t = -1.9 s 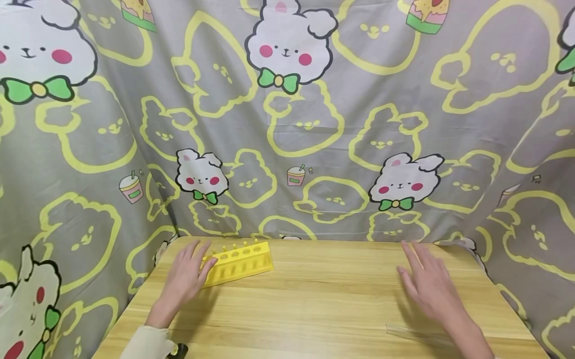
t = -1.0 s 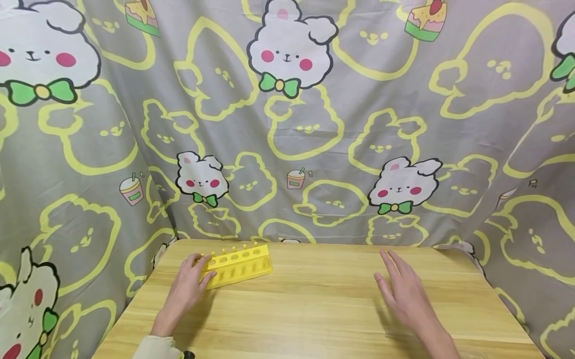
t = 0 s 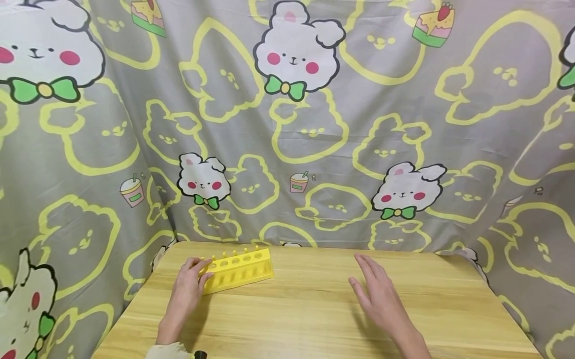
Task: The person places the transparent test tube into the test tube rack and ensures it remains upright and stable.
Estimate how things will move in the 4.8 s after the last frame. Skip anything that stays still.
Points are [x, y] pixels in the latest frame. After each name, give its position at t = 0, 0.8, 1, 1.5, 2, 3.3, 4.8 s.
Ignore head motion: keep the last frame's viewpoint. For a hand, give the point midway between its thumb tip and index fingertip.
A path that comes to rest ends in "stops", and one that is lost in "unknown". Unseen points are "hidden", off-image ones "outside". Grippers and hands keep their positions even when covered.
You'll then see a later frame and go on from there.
right hand: [354, 268] [321, 268] [311, 265] [290, 261] [272, 258] [248, 261] [251, 260]

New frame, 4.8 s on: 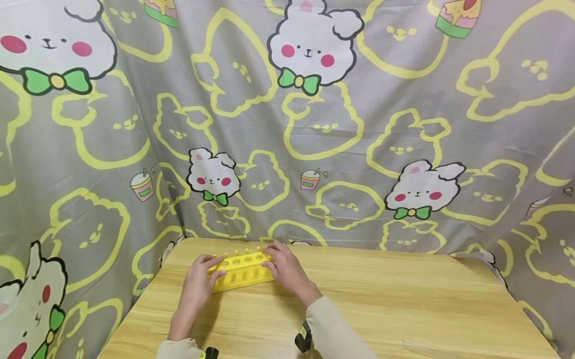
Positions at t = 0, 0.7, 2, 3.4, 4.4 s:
yellow test tube rack: [243, 270] [247, 271] [257, 276] [271, 281] [283, 284]
left hand: [223, 267] [228, 268] [238, 272] [252, 277] [264, 280]
right hand: [261, 259] [267, 261] [278, 266] [292, 273] [305, 278]

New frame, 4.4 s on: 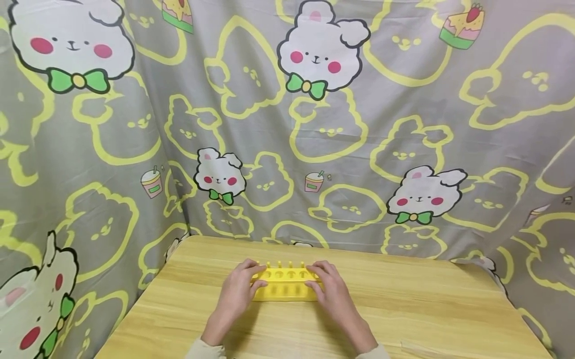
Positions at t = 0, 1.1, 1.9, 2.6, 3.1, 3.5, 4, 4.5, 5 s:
yellow test tube rack: [285, 282] [300, 287] [316, 288] [324, 287] [326, 288] [328, 287] [332, 287] stops
left hand: [267, 277] [279, 282] [293, 281] [302, 279] [303, 280] [305, 279] stops
right hand: [307, 277] [322, 282] [339, 284] [349, 284] [350, 285] [352, 284] [359, 284] [376, 292] [391, 305]

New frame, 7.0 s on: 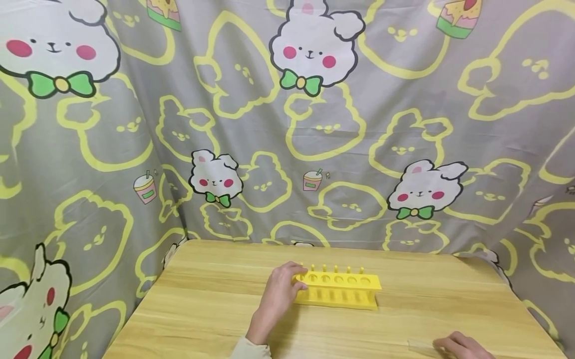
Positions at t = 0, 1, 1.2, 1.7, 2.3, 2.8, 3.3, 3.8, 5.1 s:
transparent test tube: [440, 350] [440, 337] [441, 330] [439, 318] [438, 307] [438, 299] [436, 290] [429, 277] [420, 258]
right hand: outside [441, 347] [443, 337] [438, 319] [432, 307] [431, 292] [430, 278] [426, 264] [422, 246]

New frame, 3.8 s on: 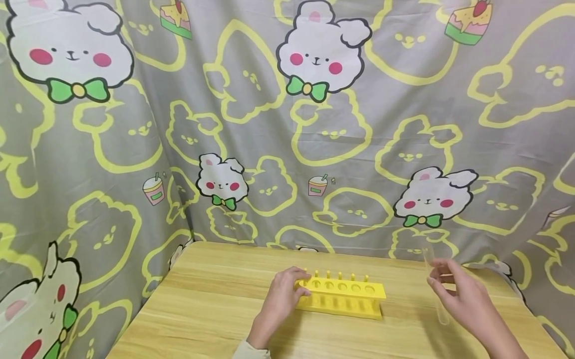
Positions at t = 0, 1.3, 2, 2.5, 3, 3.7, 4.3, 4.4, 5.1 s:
transparent test tube: [436, 286] [426, 267] [417, 263] [411, 262] [402, 260] [392, 260] [388, 259] [388, 259] [382, 260]
right hand: [432, 274] [429, 254] [420, 255] [414, 254] [405, 255] [395, 254] [391, 255] [391, 255] [386, 255]

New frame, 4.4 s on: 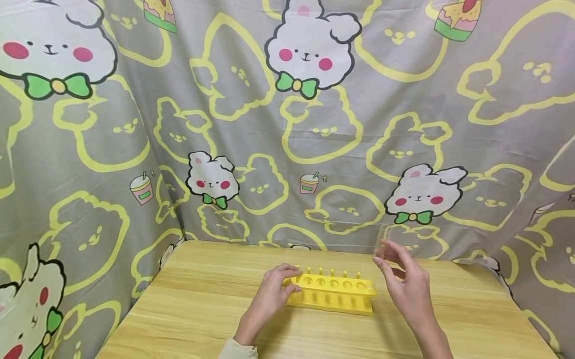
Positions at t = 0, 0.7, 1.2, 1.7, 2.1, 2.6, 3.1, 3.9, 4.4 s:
transparent test tube: [377, 257] [371, 258] [370, 257] [368, 259] [365, 258] [363, 255] [359, 254] [354, 254] [349, 254]
right hand: [381, 253] [375, 254] [373, 254] [370, 254] [368, 254] [366, 251] [361, 251] [356, 251] [351, 251]

